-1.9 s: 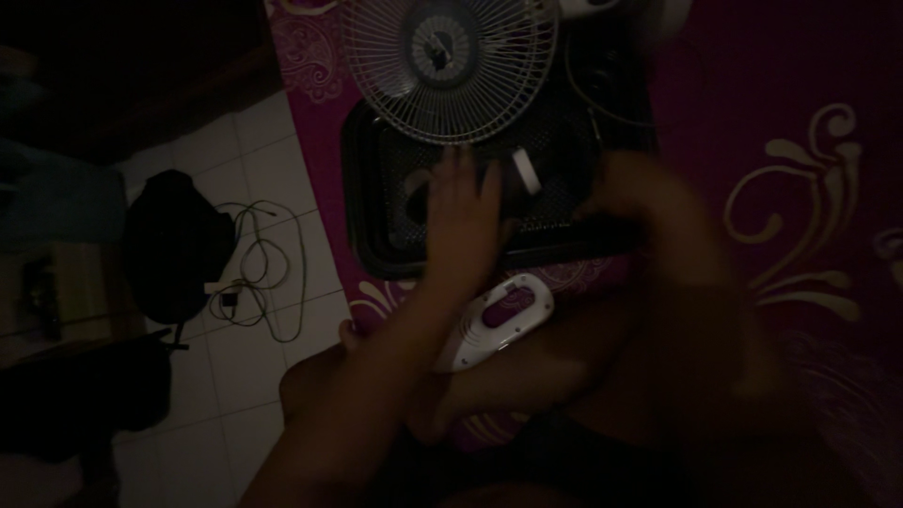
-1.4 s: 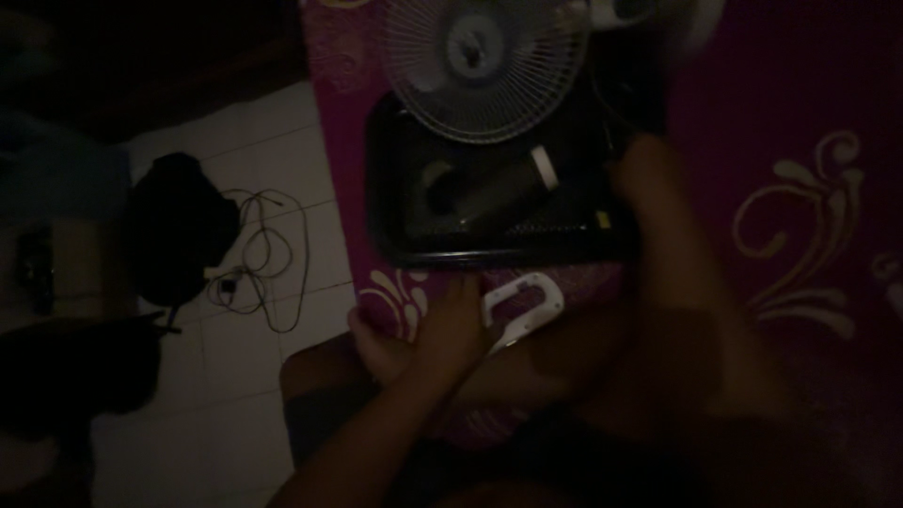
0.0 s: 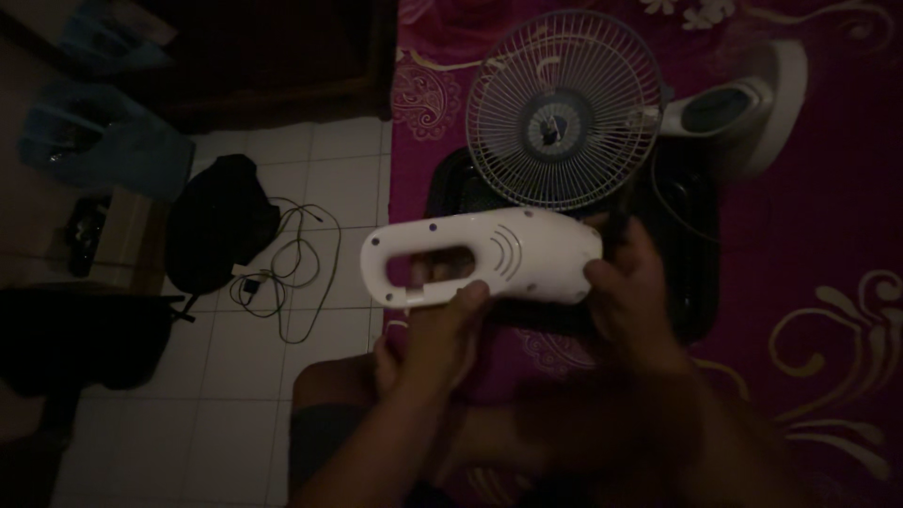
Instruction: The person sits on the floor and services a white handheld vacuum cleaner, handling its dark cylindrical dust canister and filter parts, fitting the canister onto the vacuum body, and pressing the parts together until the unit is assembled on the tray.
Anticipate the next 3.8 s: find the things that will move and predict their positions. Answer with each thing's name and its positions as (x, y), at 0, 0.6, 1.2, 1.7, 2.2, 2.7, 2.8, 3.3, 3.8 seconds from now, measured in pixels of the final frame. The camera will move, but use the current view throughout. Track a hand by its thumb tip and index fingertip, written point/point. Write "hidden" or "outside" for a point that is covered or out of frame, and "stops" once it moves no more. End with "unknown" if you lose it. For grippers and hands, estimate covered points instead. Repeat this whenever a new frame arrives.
white handheld vacuum body: (487, 257) (467, 271) (438, 308) (456, 321) (461, 324) (460, 323) (453, 317) (450, 308) (456, 307)
black-handled screwdriver: (615, 233) (588, 244) (566, 302) (567, 298) (563, 292) (545, 294) (537, 291) (537, 285) (527, 279)
left hand: (477, 289)/(438, 233) (486, 305)/(455, 235) (476, 320)/(445, 251) (472, 302)/(442, 240) (490, 327)/(454, 268) (462, 304)/(468, 256) (464, 312)/(454, 253) (471, 314)/(444, 247) (470, 305)/(444, 242)
right hand: (594, 266)/(595, 218) (578, 273)/(582, 221) (561, 318)/(567, 283) (556, 311)/(556, 277) (553, 295)/(552, 282) (526, 296)/(529, 303) (520, 300)/(531, 293) (528, 292)/(531, 281) (520, 296)/(535, 268)

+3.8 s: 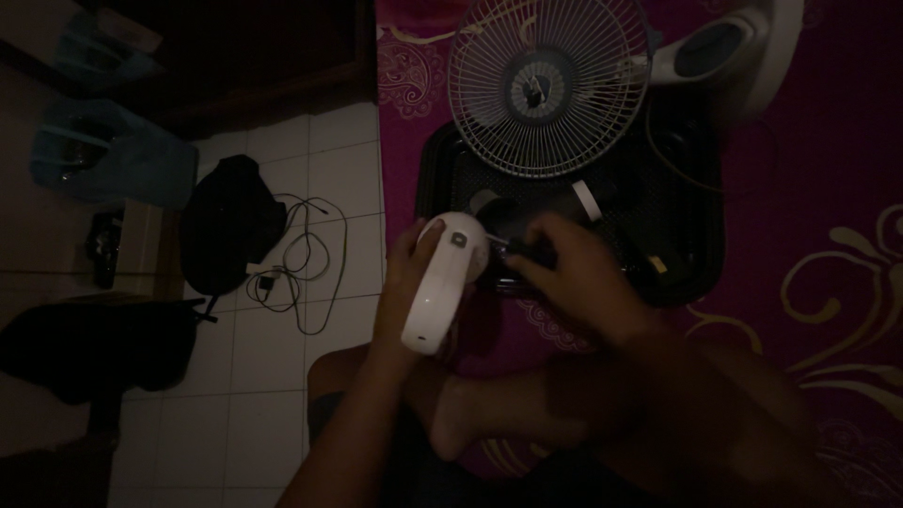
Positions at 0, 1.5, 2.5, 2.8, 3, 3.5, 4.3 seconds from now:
white handheld vacuum body: (444, 279) (450, 265) (493, 259) (492, 262) (487, 262) (495, 262) (485, 263)
black-handled screwdriver: (525, 248) (460, 239) (519, 206) (522, 208) (514, 224) (526, 223) (528, 216)
left hand: (470, 280)/(437, 219) (453, 281)/(457, 245) (498, 277)/(495, 245) (495, 275)/(495, 240) (491, 276)/(492, 237) (498, 281)/(494, 244) (491, 277)/(484, 239)
right hand: (518, 266)/(532, 237) (453, 263)/(441, 209) (518, 224)/(506, 178) (519, 217)/(511, 171) (506, 236)/(501, 192) (518, 218)/(516, 180) (521, 216)/(517, 187)

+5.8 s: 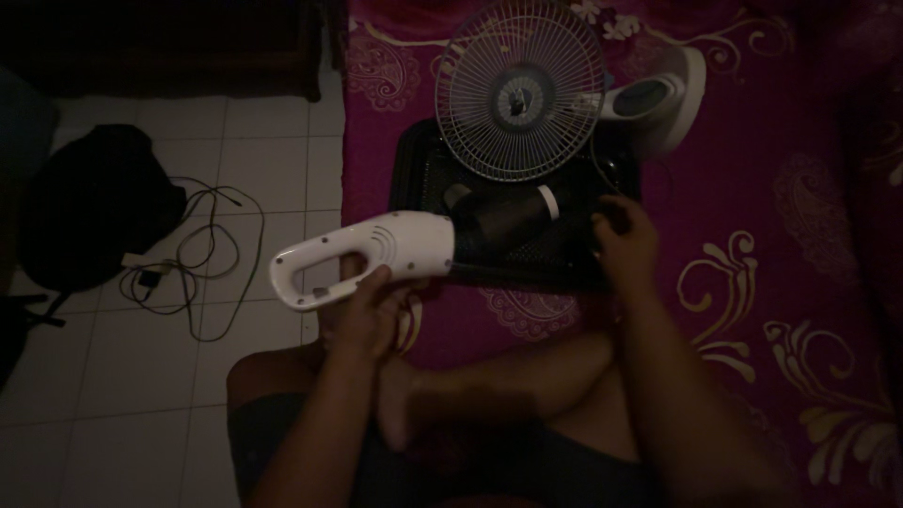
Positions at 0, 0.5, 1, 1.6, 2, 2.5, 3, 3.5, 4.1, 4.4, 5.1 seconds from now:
white handheld vacuum body: (370, 254) (385, 262) (396, 265) (398, 266) (396, 265) (386, 265) (389, 265) (392, 266) (393, 265) (392, 266) (386, 273)
black-handled screwdriver: (612, 216) (617, 216) (630, 211) (608, 225) (593, 233) (576, 244) (591, 235) (597, 226) (596, 229) (574, 238) (583, 236)
left hand: (388, 272)/(370, 236) (399, 277)/(392, 249) (409, 281)/(399, 250) (412, 282)/(398, 248) (411, 278)/(409, 253) (401, 279)/(404, 255) (405, 281)/(398, 250) (407, 281)/(399, 248) (408, 282)/(401, 248) (406, 282)/(402, 253) (400, 290)/(396, 257)
right hand: (595, 215)/(601, 194) (601, 213)/(607, 194) (666, 194)/(671, 186) (568, 269)/(574, 255) (561, 266)/(568, 253) (572, 232)/(562, 236) (589, 224)/(581, 223) (592, 230)/(595, 220) (574, 231)/(577, 223) (553, 250)/(561, 240) (568, 248)/(573, 235)

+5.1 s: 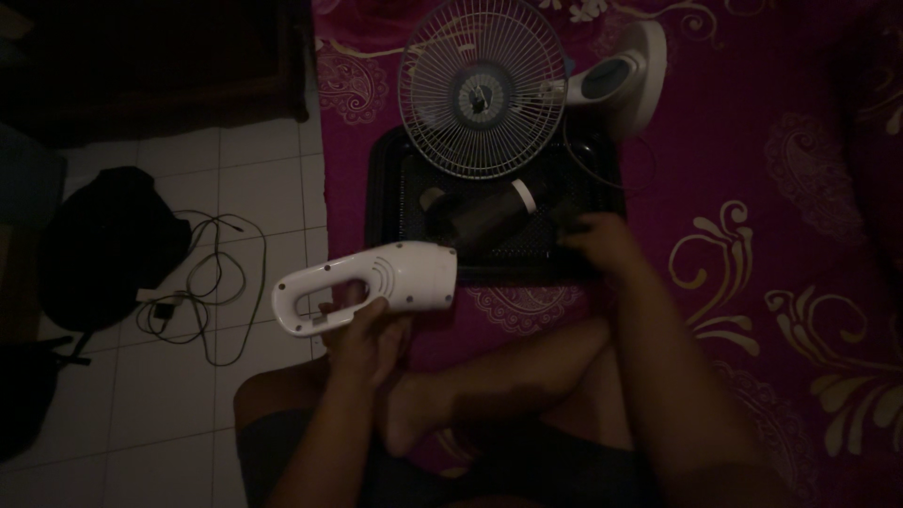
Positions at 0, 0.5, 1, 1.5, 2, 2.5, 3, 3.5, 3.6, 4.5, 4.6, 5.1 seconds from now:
white handheld vacuum body: (371, 284) (388, 303) (363, 321) (365, 329) (392, 309) (390, 315) (388, 309) (394, 307) (405, 309) (406, 313) (427, 317) (405, 308)
black-handled screwdriver: (570, 224) (596, 207) (573, 305) (532, 299) (529, 278) (525, 249) (524, 243) (531, 248) (526, 241) (528, 243) (513, 252) (517, 229)
left hand: (385, 299)/(381, 267) (394, 343)/(375, 264) (375, 363)/(382, 282) (392, 359)/(368, 286) (398, 337)/(391, 283) (415, 339)/(385, 292) (405, 338)/(382, 291) (401, 329)/(386, 280) (408, 329)/(395, 285) (402, 328)/(410, 289) (411, 321)/(436, 294) (394, 318)/(412, 284)
right hand: (555, 238)/(560, 225) (593, 205)/(579, 207) (569, 320)/(568, 275) (500, 317)/(505, 273) (517, 304)/(498, 267) (495, 257)/(517, 227) (505, 271)/(519, 214) (514, 262)/(509, 206) (518, 260)/(506, 212) (504, 238)/(512, 215) (511, 238)/(497, 219) (491, 232)/(505, 202)

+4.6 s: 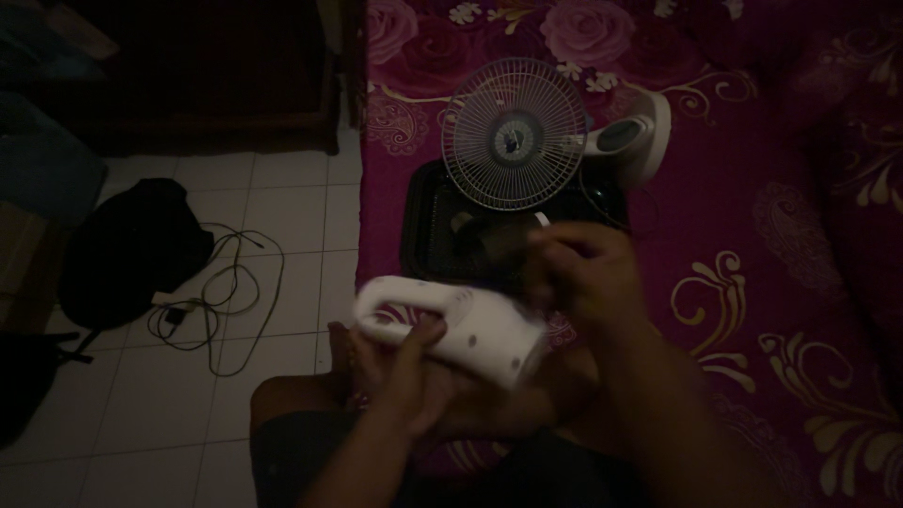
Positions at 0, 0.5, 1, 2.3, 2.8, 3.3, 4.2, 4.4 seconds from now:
white handheld vacuum body: (451, 325) (433, 313) (428, 306) (409, 303) (407, 303) (411, 299) (400, 307) (404, 307)
black-handled screwdriver: (545, 260) (550, 239) (556, 234) (509, 231) (507, 235) (517, 226) (516, 247) (510, 251)
left hand: (439, 324)/(460, 306) (425, 319)/(439, 294) (430, 317)/(422, 287) (409, 313)/(407, 288) (408, 314)/(399, 293) (411, 310)/(409, 283) (400, 320)/(399, 288) (399, 315)/(409, 288)
right hand: (544, 246)/(531, 231) (527, 241)/(542, 215) (540, 216)/(534, 213) (520, 230)/(517, 196) (529, 249)/(519, 214) (533, 240)/(526, 213) (499, 264)/(504, 226) (516, 257)/(508, 223)

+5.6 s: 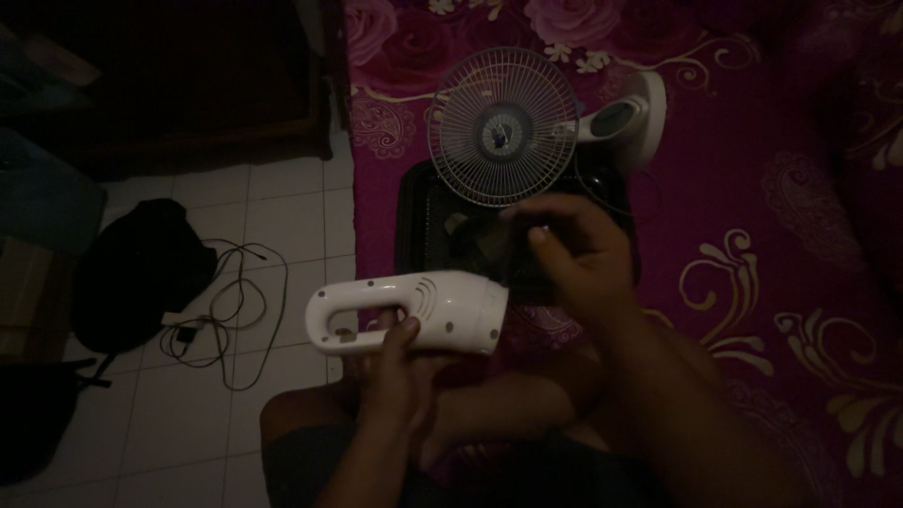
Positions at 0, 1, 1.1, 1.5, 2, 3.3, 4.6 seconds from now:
white handheld vacuum body: (412, 310) (425, 284) (425, 286) (420, 287) (418, 284) (423, 301) (438, 281)
black-handled screwdriver: (516, 243) (545, 228) (542, 233) (542, 236) (560, 205) (565, 263) (545, 210)
left hand: (409, 324)/(404, 296) (424, 297)/(422, 268) (424, 304)/(415, 270) (422, 304)/(416, 268) (424, 306)/(412, 263) (429, 327)/(413, 257) (445, 295)/(433, 276)
right hand: (532, 236)/(528, 204) (537, 251)/(543, 209) (530, 243)/(538, 203) (532, 257)/(530, 225) (597, 212)/(605, 174) (593, 297)/(593, 257) (545, 209)/(550, 175)

